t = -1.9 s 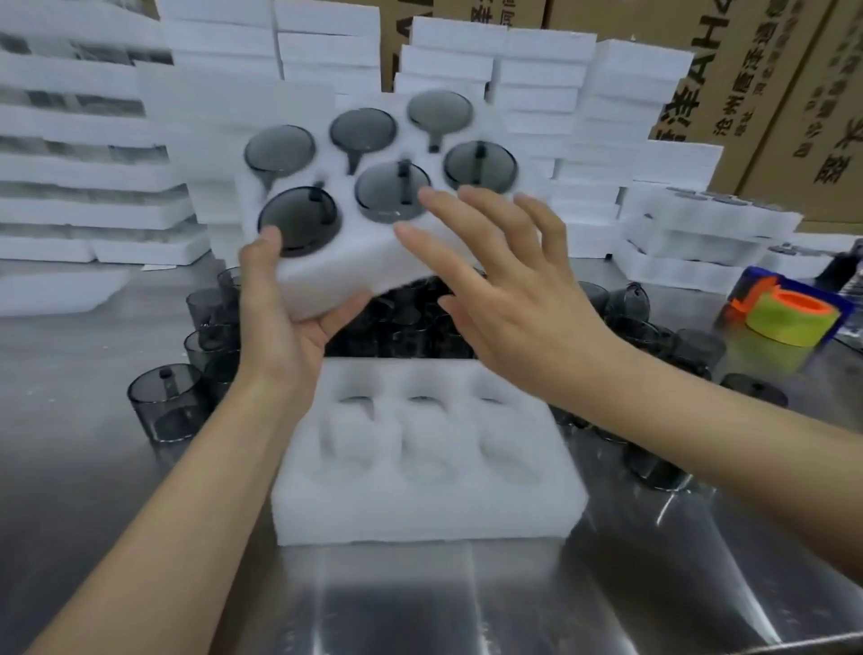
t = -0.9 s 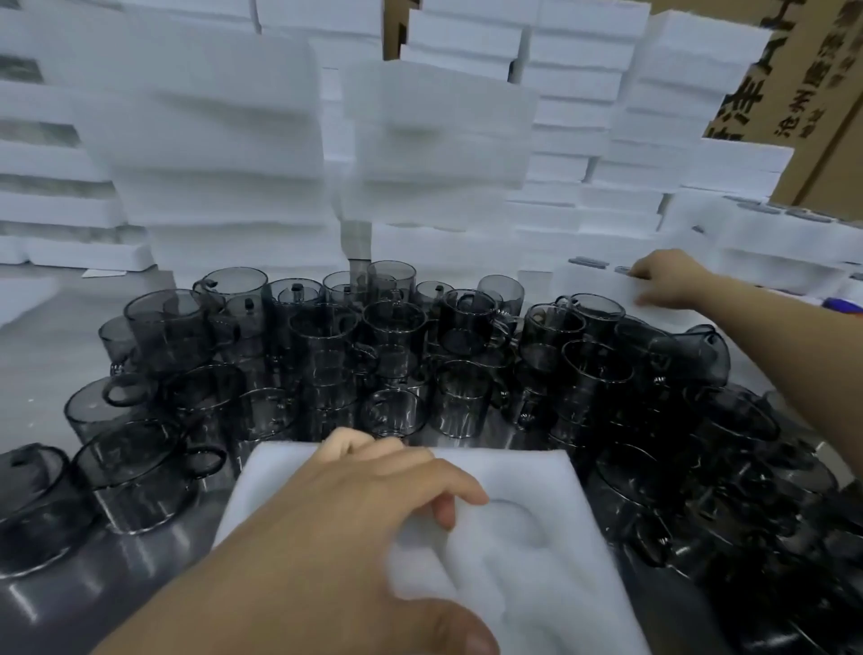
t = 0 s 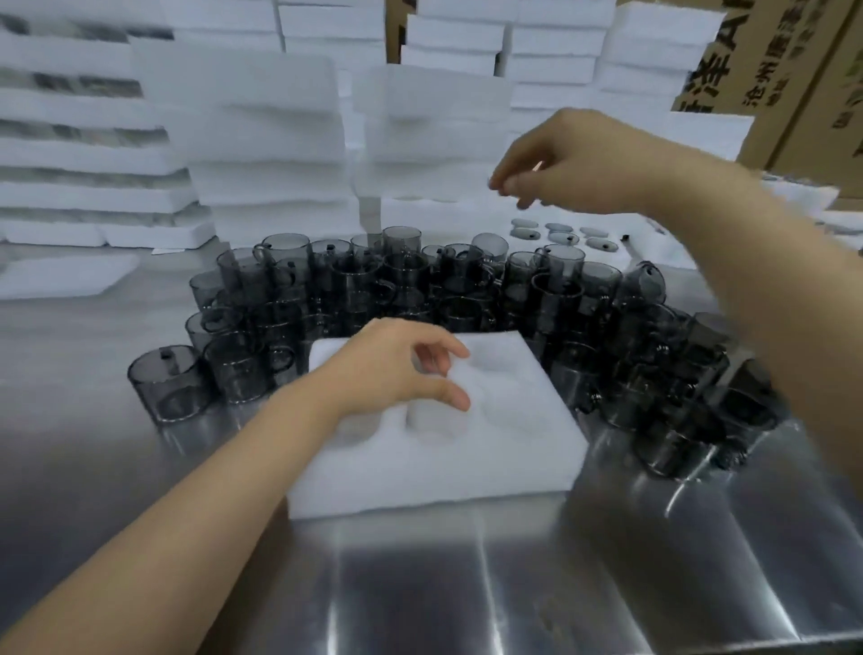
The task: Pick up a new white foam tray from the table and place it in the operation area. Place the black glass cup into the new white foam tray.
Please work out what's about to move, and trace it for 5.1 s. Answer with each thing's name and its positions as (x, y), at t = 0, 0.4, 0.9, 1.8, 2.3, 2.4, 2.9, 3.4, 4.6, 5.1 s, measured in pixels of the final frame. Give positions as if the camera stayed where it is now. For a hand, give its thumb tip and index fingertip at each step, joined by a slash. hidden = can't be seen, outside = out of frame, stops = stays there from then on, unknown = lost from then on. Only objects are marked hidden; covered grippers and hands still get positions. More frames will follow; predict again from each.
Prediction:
black glass cup: hidden hidden hidden (406, 297) (404, 256) (407, 258) (420, 258) (348, 341) (343, 360) (350, 359)
black glass cup: (241, 366) (241, 366) (241, 366) (241, 366) (241, 366) (241, 366) (241, 366) hidden (241, 374) (322, 327)
left hand: (473, 410)/(474, 363) (469, 396)/(452, 368) (371, 300)/(363, 261) (405, 302)/(366, 250) (407, 292)/(374, 269) (408, 295)/(378, 279) (368, 304)/(385, 293) (333, 251)/(347, 300) (260, 335)/(236, 324) (288, 328)/(275, 326)
right hand: (507, 180)/(486, 191) (450, 295)/(415, 275) (432, 315)/(414, 313) (431, 282)/(424, 272) (417, 293)/(428, 238) (419, 293)/(428, 237) (399, 288)/(423, 215) (382, 334)/(355, 301) (366, 372)/(351, 380) (382, 315)/(356, 287)

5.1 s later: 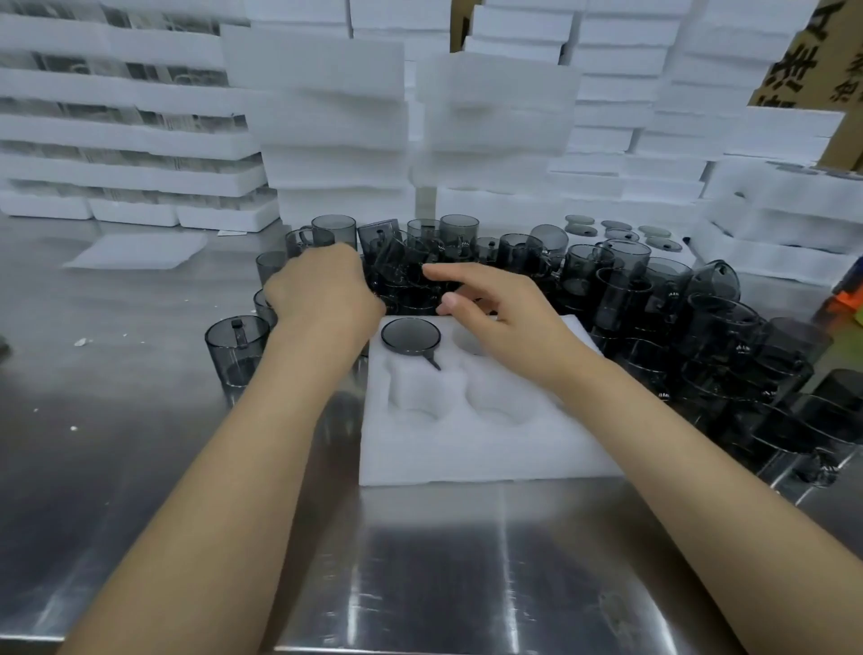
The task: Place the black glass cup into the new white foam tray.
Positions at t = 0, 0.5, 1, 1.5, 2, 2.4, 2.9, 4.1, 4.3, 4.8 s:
white foam tray: (488, 402) (488, 402) (488, 402) (488, 402) (488, 402) (488, 402) (488, 402) (463, 401) (470, 402) (470, 402)
black glass cup: (381, 308) (480, 259) (492, 260) (501, 267) (488, 319) (473, 334) stops
black glass cup: (239, 350) (239, 350) (239, 350) (239, 350) (239, 350) (257, 336) (290, 231) (566, 253) (550, 266) (542, 300)
left hand: (354, 304)/(345, 300) (464, 279)/(458, 280) (400, 206)/(454, 247) (399, 204)/(424, 284) (317, 280)/(288, 257) (293, 327)/(248, 271) (345, 258)/(289, 210) (456, 377)/(450, 362) (455, 378)/(448, 362) (476, 376)/(468, 348)
right hand: (447, 295)/(422, 266) (468, 294)/(496, 213) (466, 287)/(487, 225) (466, 281)/(480, 226) (460, 315)/(466, 287) (444, 334)/(436, 298) (455, 305)/(446, 264) (557, 207)/(538, 211) (527, 232)/(527, 236) (495, 272)/(548, 274)

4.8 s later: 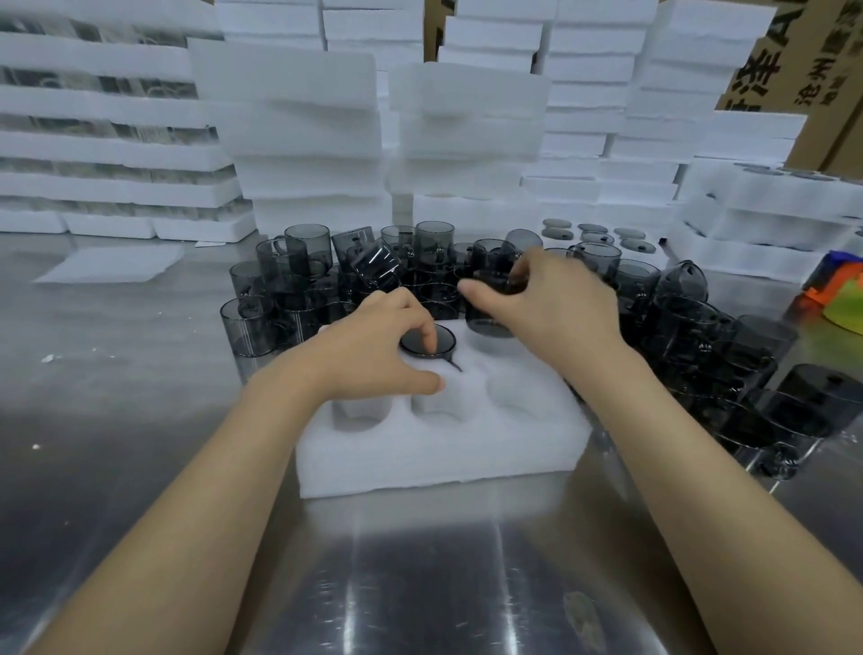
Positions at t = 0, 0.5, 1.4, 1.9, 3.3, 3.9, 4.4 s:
black glass cup: (494, 305) (488, 317) (479, 339) stops
black glass cup: hidden hidden (579, 285) (418, 306) (353, 388) (348, 408) (351, 404)
black glass cup: (249, 327) (249, 327) (249, 327) (249, 327) hidden hidden (228, 281)
left hand: (446, 381)/(438, 354) (445, 384)/(431, 364) (441, 382)/(436, 360) (390, 227)/(432, 248) (262, 274)/(277, 268) (274, 327)/(238, 311) (249, 298)/(222, 282)
right hand: (462, 277)/(516, 278) (447, 310)/(458, 269) (567, 304)/(592, 276) (415, 348)/(404, 244) (358, 415)/(330, 336) (344, 462)/(309, 376) (348, 394)/(326, 366)

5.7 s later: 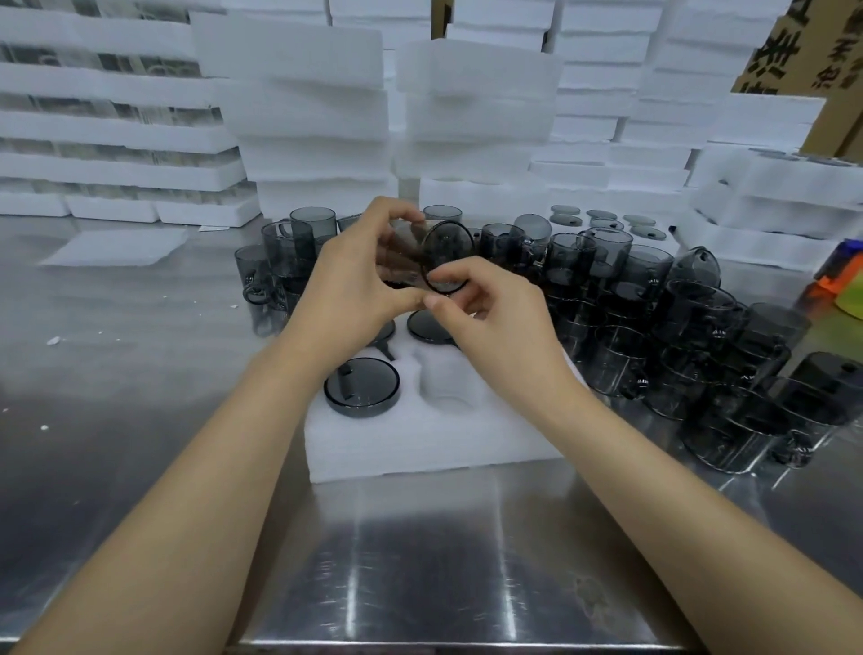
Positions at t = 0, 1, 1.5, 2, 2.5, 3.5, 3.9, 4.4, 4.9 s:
black glass cup: (440, 255) (451, 368) (443, 371) (436, 373) (449, 381) stops
black glass cup: (289, 246) (289, 246) (282, 246) (287, 248) (299, 197) (485, 279) (468, 283) (530, 313) (538, 365)
left hand: (437, 297)/(428, 220) (349, 251)/(377, 230) (316, 268)/(315, 229) (304, 282)/(312, 250) (314, 231)/(321, 220) (423, 293)/(458, 248) (410, 270)/(431, 254) (410, 259)/(421, 252) (408, 258)/(419, 259)
right hand: (426, 292)/(425, 280) (411, 355)/(396, 319) (400, 374)/(354, 345) (389, 377)/(373, 313) (434, 303)/(413, 257) (482, 259)/(468, 260) (467, 319)/(459, 226) (500, 277)/(499, 219) (502, 355)/(494, 347)

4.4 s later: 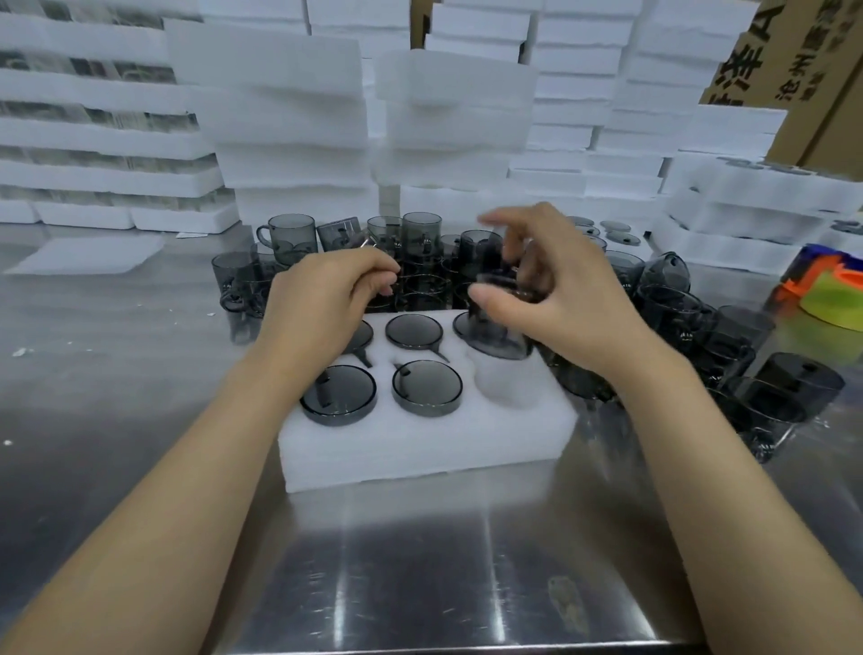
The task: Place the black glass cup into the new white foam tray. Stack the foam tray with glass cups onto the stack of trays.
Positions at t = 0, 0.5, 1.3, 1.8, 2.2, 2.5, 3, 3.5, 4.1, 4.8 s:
white foam tray: (426, 398) (426, 398) (426, 398) (423, 397) (486, 258) (626, 128) (591, 181) (589, 193) (587, 210) (593, 211)
white foam tray: (457, 80) (457, 80) (457, 80) (457, 80) (457, 80) (457, 80) (457, 80) (457, 80) (457, 80) (473, 16)
black glass cup: (502, 319) (512, 370) (510, 371) (508, 371) hidden hidden hidden hidden hidden hidden
left hand: (387, 266)/(398, 259) (385, 265)/(396, 266) (391, 274)/(400, 278) (292, 229)/(307, 231) (231, 214)/(253, 203) (450, 319)/(457, 303) (465, 334)/(464, 307) (437, 349)/(448, 322) (436, 346)/(447, 323) (429, 361)/(451, 327)
right hand: (473, 284)/(472, 227) (477, 361)/(469, 352) (440, 359)/(411, 323) (408, 489)/(388, 418) (525, 334)/(537, 239) (635, 143)/(636, 83) (610, 179)/(597, 183) (612, 178)/(600, 189) (600, 198)/(596, 207) (470, 65)/(456, 28)

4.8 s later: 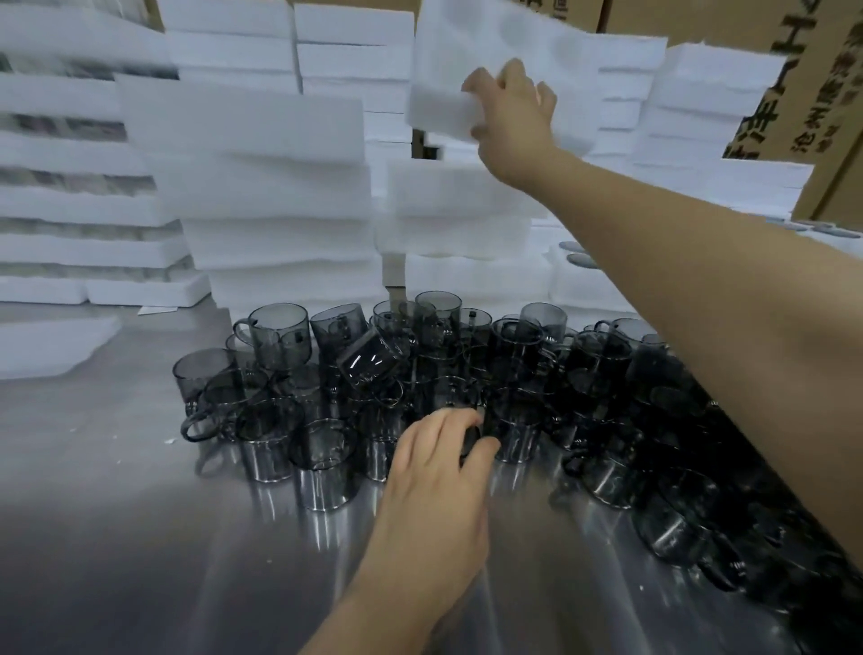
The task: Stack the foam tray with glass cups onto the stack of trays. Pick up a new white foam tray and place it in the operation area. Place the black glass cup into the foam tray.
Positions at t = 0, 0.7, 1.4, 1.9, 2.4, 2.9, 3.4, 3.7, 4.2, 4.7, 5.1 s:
white foam tray: (502, 74) outside outside stops
black glass cup: hidden hidden (616, 381) (610, 387) (494, 475) (459, 472) (447, 482) (444, 501) (442, 513) (439, 519) (430, 512)
left hand: (463, 507)/(491, 461) (239, 432)/(284, 390) (388, 429)/(428, 442) (389, 433)/(434, 455) (534, 547)/(495, 390) (469, 497)/(474, 379) (497, 493)/(475, 391) (473, 452)/(481, 429) (454, 446)/(482, 437) (461, 466)/(486, 443) (457, 476)/(465, 463)
right hand: (494, 126)/(477, 86) outside (619, 436)/(594, 424) (602, 429)/(589, 388) (505, 469)/(499, 458) (486, 508)/(490, 411) (497, 476)/(468, 444) (489, 495)/(472, 479) (479, 507)/(471, 501) (482, 519)/(462, 501) (739, 407)/(762, 381)

